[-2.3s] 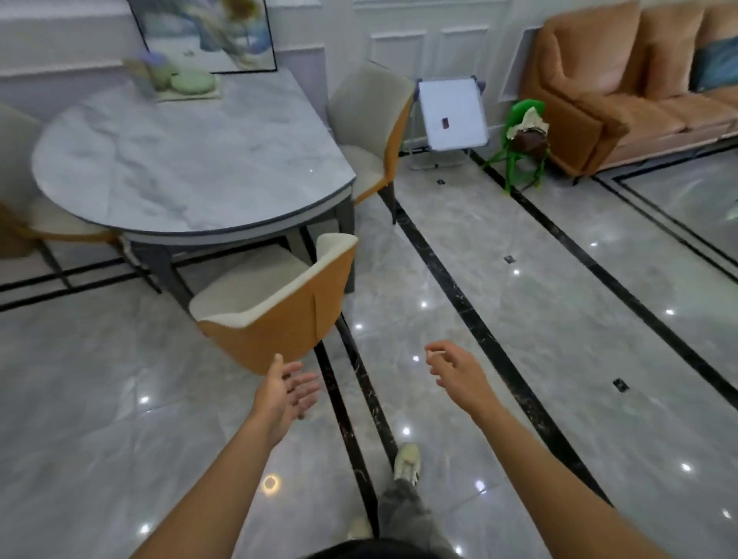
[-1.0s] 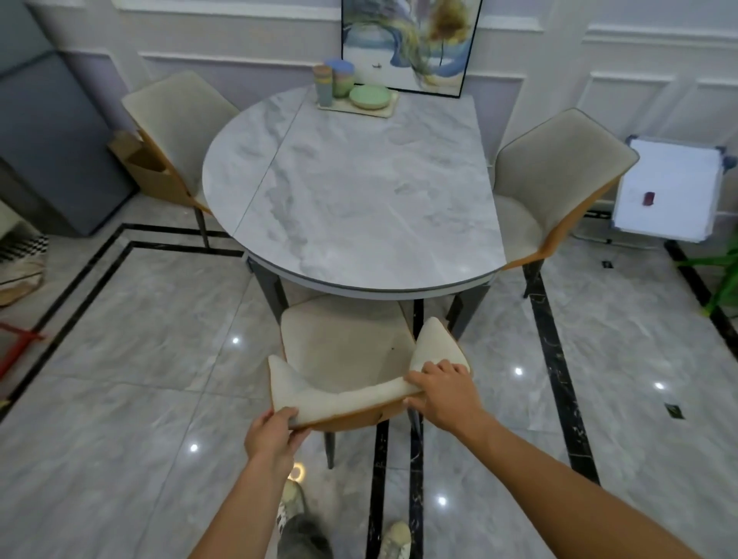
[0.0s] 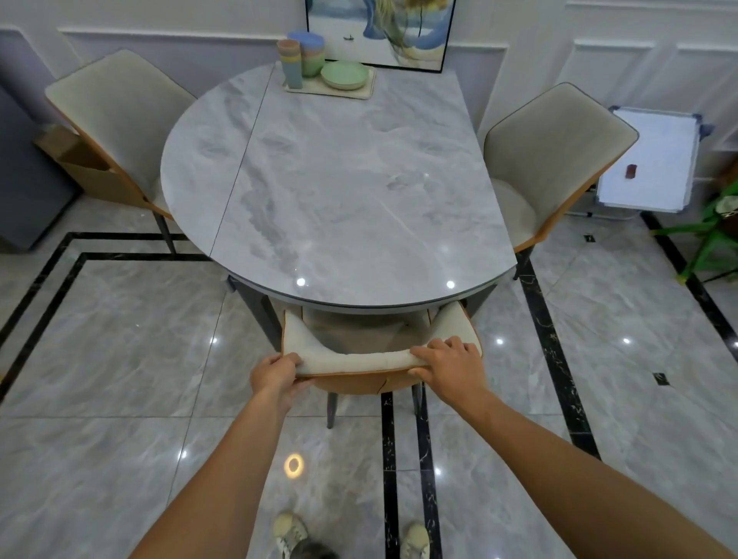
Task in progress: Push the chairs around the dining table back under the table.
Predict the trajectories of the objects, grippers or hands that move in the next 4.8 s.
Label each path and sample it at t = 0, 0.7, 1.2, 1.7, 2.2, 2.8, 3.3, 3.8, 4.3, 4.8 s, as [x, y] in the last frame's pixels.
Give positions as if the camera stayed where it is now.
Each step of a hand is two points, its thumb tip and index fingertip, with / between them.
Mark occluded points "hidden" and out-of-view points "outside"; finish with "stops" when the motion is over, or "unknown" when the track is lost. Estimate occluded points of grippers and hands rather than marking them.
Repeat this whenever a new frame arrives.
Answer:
cream and orange dining chair: [375, 355] [372, 355] [295, 347] stops
cream and orange dining chair: [121, 129] [121, 129] [121, 129] [121, 129] [121, 129] [121, 129] [121, 129] [136, 110] [144, 129] [160, 148]
left hand: [302, 362]/[290, 358] [261, 344]/[265, 344] [112, 345]/[129, 345] [30, 287]/[47, 286] [6, 222]/[26, 227] outside outside/[4, 124] [3, 82]/[18, 91] [35, 72]/[49, 84] [79, 90]/[93, 81]
right hand: [411, 365]/[413, 348] [374, 360]/[383, 337] [254, 321]/[265, 309] [179, 249]/[194, 245] [126, 179]/[131, 189] [91, 112]/[88, 136] [97, 100]/[90, 121] [27, 63]/[75, 79] [34, 83]/[69, 77] [38, 108]/[73, 97]

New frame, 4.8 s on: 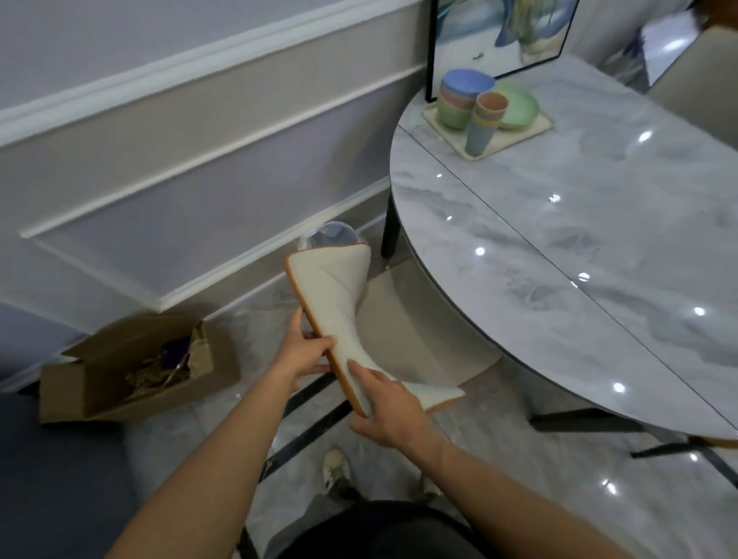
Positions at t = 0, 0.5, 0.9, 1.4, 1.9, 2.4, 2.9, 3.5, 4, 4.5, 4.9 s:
cream and orange dining chair: [363, 323] [380, 319] [385, 310] [392, 313] [396, 328] stops
left hand: [336, 338]/[306, 304] [401, 348]/[362, 316] [416, 330]/[379, 299] [432, 356]/[416, 345] [550, 470]/[544, 463] outside outside outside outside outside outside
right hand: [351, 421]/[353, 358] [440, 423]/[426, 360] [459, 402]/[448, 343] [511, 397]/[501, 363] [712, 476]/[674, 462] outside outside outside outside outside outside

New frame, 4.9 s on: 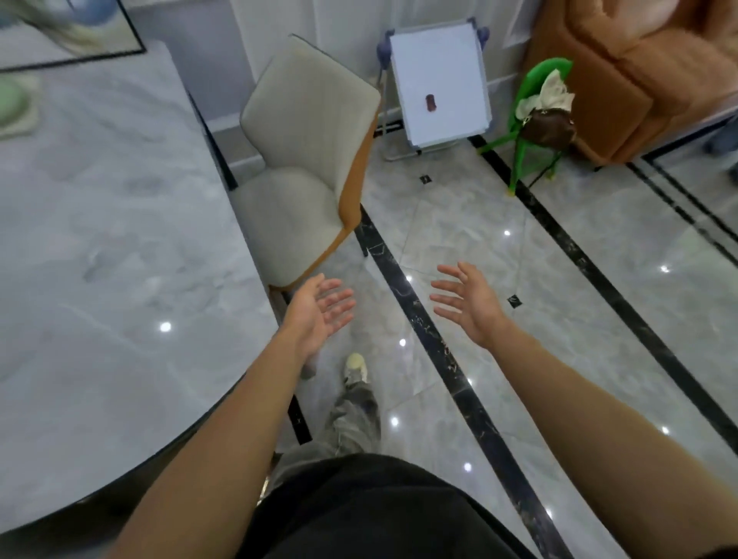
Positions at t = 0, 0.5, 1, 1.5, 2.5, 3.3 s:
cream and orange dining chair: [302, 167] [302, 167] [302, 167] [312, 145] [288, 146] [273, 147]
left hand: [324, 279]/[343, 287] [295, 174]/[314, 181] [311, 172]/[331, 184] [328, 149]/[357, 156] [270, 197]/[295, 192] [237, 208]/[264, 208]
right hand: [458, 265]/[435, 273] [385, 106]/[372, 128] [373, 22]/[364, 47] [369, 28]/[359, 75] [313, 76]/[320, 115] [298, 94]/[300, 127]

